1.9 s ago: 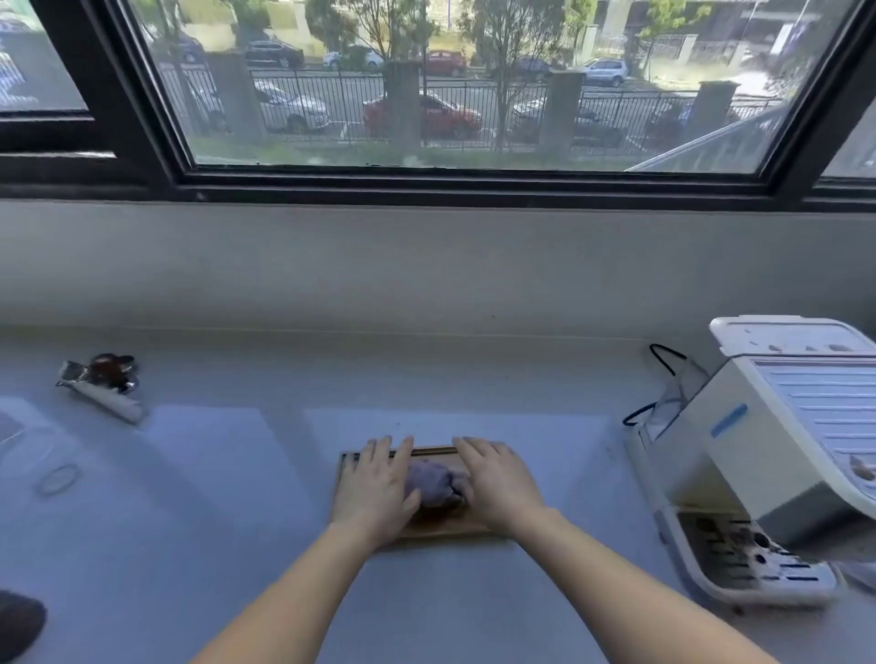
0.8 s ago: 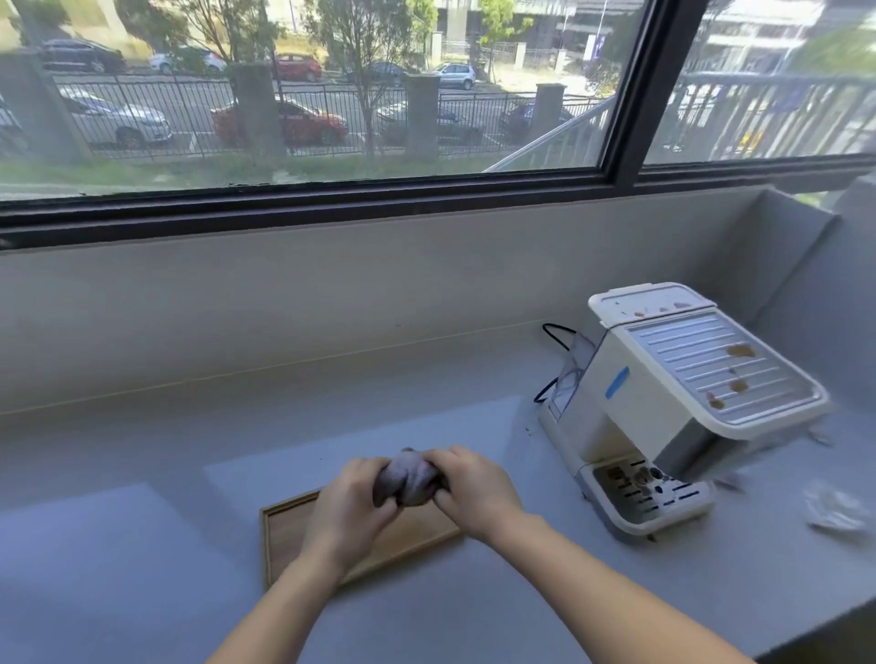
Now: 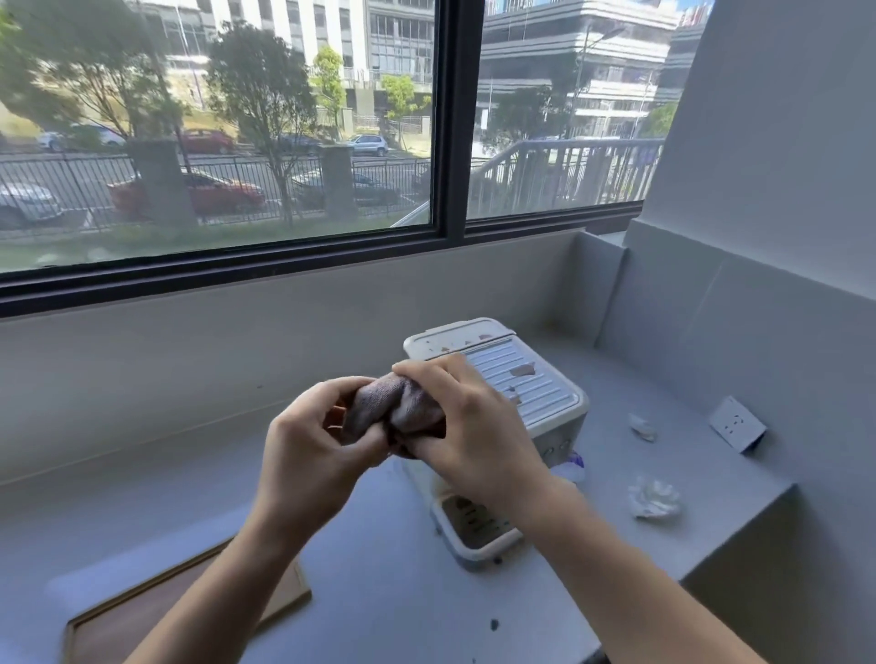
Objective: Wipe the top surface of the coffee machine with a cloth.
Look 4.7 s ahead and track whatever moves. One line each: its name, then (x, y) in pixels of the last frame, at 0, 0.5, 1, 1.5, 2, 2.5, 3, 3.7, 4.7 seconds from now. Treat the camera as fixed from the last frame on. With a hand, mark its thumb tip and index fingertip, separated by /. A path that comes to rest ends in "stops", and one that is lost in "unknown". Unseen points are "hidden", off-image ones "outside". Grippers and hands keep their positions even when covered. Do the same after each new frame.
grey cloth: (393, 409) (572, 381) (553, 390) (547, 386) (541, 388) (529, 404) (502, 404) (547, 391) (511, 368)
left hand: (382, 434)/(386, 392) (473, 391)/(456, 362) (492, 409)/(451, 370) (498, 423)/(473, 401) (517, 442)/(503, 429) (516, 441)/(502, 429) (511, 439)/(503, 427) (519, 405)/(475, 364) (535, 401)/(476, 365)
right hand: (393, 439)/(393, 365) (586, 397)/(576, 360) (547, 405)/(542, 386) (546, 399)/(547, 392) (542, 400)/(539, 389) (530, 415)/(530, 412) (508, 420)/(491, 413) (546, 409)/(540, 398) (511, 378)/(500, 374)

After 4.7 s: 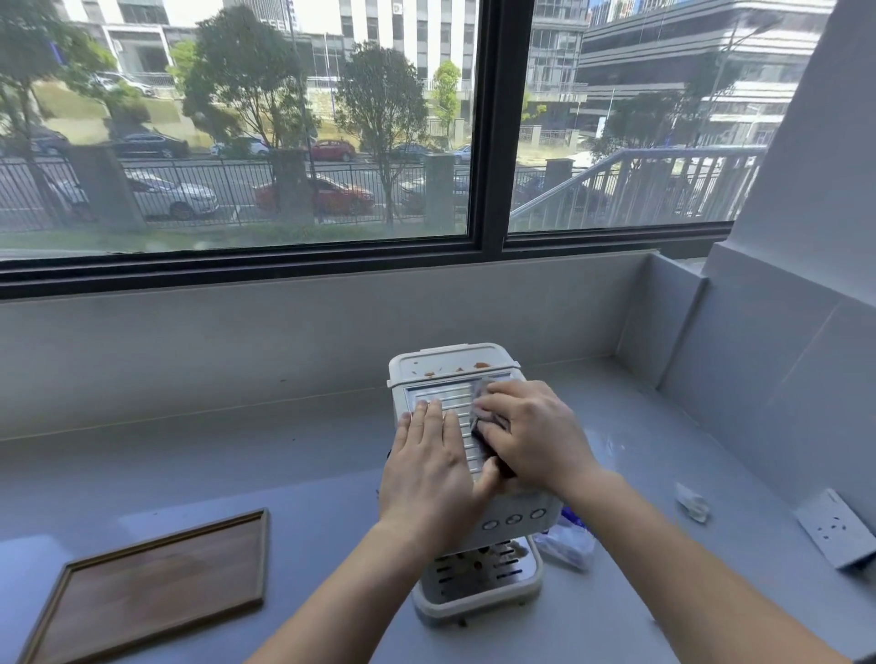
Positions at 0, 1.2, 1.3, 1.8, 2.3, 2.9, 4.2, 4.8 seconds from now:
grey cloth: (486, 408) (497, 406) (470, 412) (496, 417) (506, 420) (505, 400) (465, 356) (468, 347)
left hand: (495, 453)/(449, 398) (492, 468)/(416, 405) (489, 480)/(400, 417) (454, 442)/(432, 393) (443, 445)/(422, 400) (484, 427)/(441, 387) (491, 429)/(461, 411) (489, 429)/(460, 408)
right hand: (481, 419)/(474, 412) (506, 420)/(485, 408) (469, 419)/(451, 408) (495, 439)/(484, 428) (518, 435)/(496, 423) (511, 417)/(497, 403) (470, 371)/(458, 369) (468, 358)/(458, 360)

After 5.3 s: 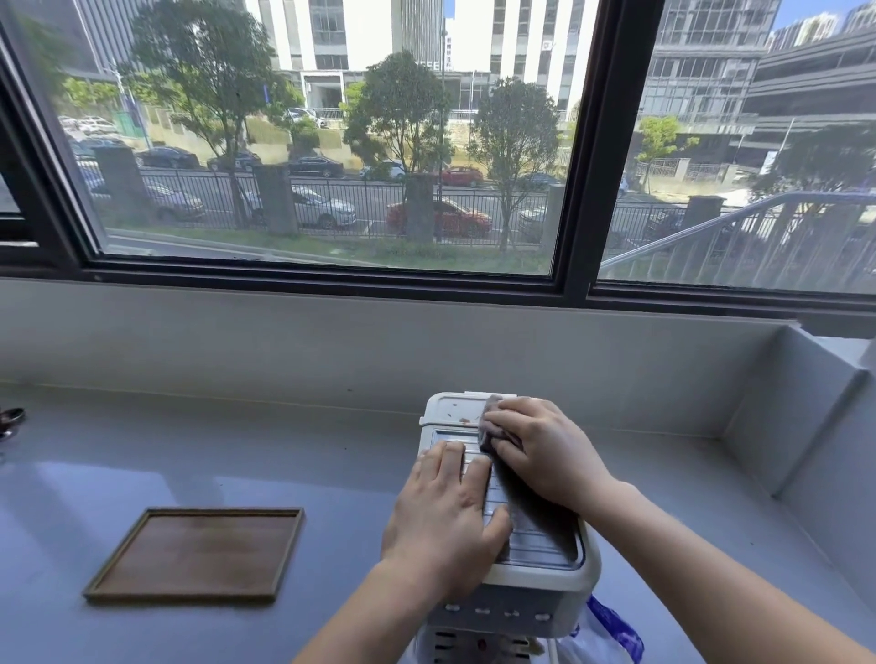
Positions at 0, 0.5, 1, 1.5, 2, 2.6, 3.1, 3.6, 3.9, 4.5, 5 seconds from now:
grey cloth: (493, 423) (493, 397) (472, 403) (441, 411) (501, 404) (535, 418) (476, 457) (475, 531) (500, 468) (429, 515) (437, 417)
left hand: (501, 502)/(482, 465) (502, 501)/(481, 469) (501, 503)/(481, 464) (502, 501)/(482, 473) (501, 499)/(484, 470) (532, 434)/(533, 403) (458, 474)/(469, 453) (452, 551)/(471, 526) (489, 481)/(499, 460) (428, 537)/(434, 505) (439, 434)/(445, 419)
right hand: (498, 439)/(486, 429) (495, 405)/(483, 404) (472, 418)/(463, 413) (447, 423)/(431, 414) (504, 412)/(491, 402) (543, 466)/(543, 459) (567, 462)/(547, 454) (573, 458)/(551, 440) (565, 437)/(554, 438) (549, 443)/(547, 452) (504, 463)/(511, 459)

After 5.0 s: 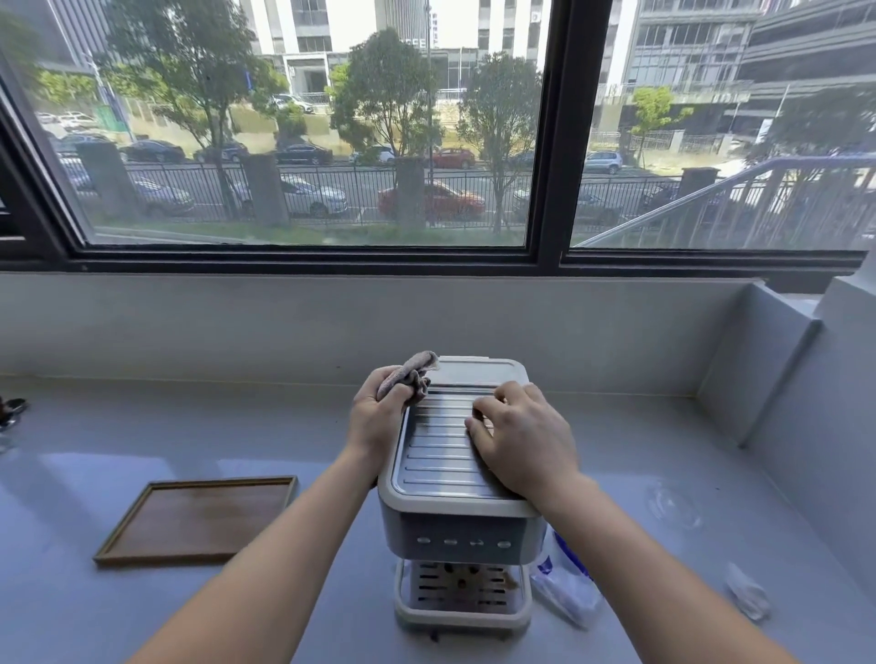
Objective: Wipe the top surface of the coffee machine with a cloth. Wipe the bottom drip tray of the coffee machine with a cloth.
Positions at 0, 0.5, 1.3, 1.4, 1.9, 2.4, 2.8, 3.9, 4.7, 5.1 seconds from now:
grey cloth: (408, 376) (380, 396) (454, 458) (470, 441) (485, 438) (543, 426) (568, 514) outside outside outside
left hand: (411, 392)/(416, 378) (377, 405)/(388, 388) (442, 478)/(449, 436) (465, 460)/(458, 395) (453, 426)/(446, 394) (461, 434)/(462, 397) (443, 427)/(449, 409) (330, 662)/(335, 609) (326, 663)/(335, 610) outside/(333, 609)
right hand: (470, 414)/(479, 412) (474, 413)/(477, 411) (493, 404)/(483, 393) (497, 392)/(484, 383) (485, 451)/(480, 423) (542, 430)/(538, 413) (568, 502)/(555, 507) outside outside/(439, 648) outside

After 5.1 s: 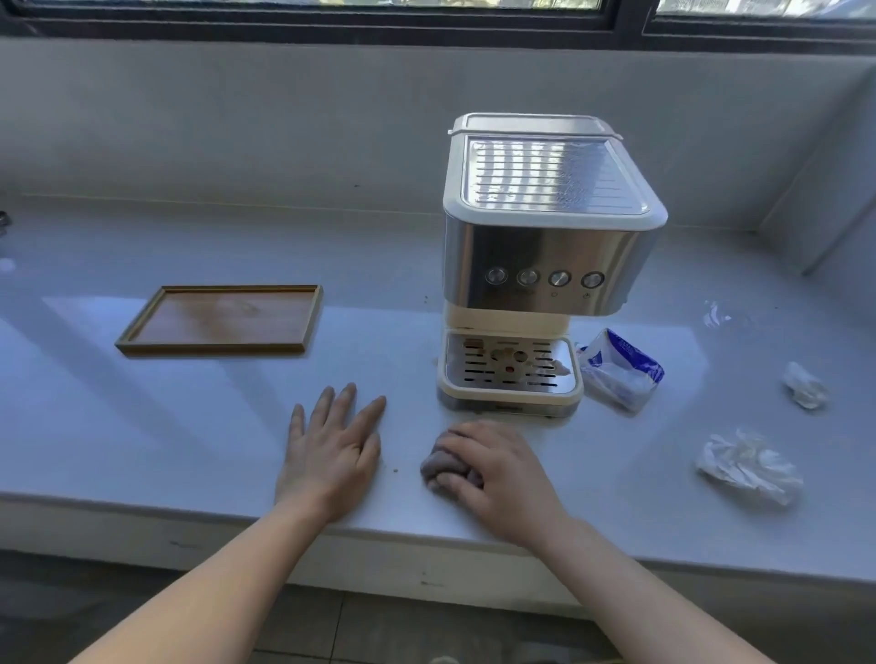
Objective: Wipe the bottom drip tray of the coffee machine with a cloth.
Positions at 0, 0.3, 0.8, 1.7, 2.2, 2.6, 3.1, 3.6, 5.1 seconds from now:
grey cloth: (446, 467) (507, 453) (562, 392) (552, 363) (543, 368) (538, 357) (536, 349) (536, 341) (500, 357)
left hand: (370, 430)/(375, 389) (397, 408)/(394, 376) (452, 418)/(458, 375) (452, 425)/(450, 380) (456, 431)/(457, 387) (455, 430)/(456, 388) (451, 435)/(457, 387) (452, 429)/(456, 386) (453, 436)/(456, 384)
right hand: (448, 476)/(438, 463) (512, 463)/(508, 454) (558, 385)/(559, 369) (548, 361)/(552, 352) (545, 377)/(545, 358) (539, 361)/(546, 351) (542, 349)/(542, 350) (544, 342)/(543, 349) (501, 366)/(488, 351)

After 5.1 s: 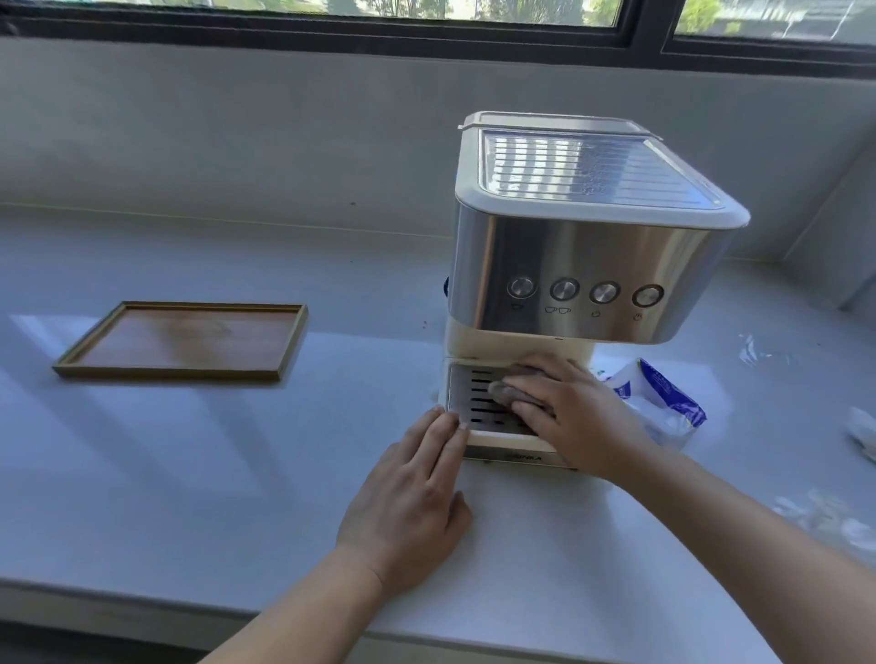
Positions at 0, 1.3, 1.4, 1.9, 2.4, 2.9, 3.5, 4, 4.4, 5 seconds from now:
grey cloth: (513, 393) (532, 376) (517, 367) (455, 368) (550, 368) (554, 381) (502, 391) (493, 396) (470, 446) (479, 514)
left hand: (454, 492)/(459, 425) (457, 495)/(458, 426) (455, 497)/(458, 426) (455, 494)/(458, 425) (454, 491)/(459, 426) (455, 491)/(459, 429) (459, 469)/(456, 409) (485, 406)/(477, 393) (462, 481)/(466, 443) (477, 563)/(485, 515)
right hand: (514, 403)/(499, 385) (541, 387)/(534, 363) (518, 378)/(511, 351) (462, 374)/(447, 363) (580, 384)/(550, 358) (591, 395)/(549, 372) (542, 445)/(577, 380) (562, 433)/(592, 381) stops

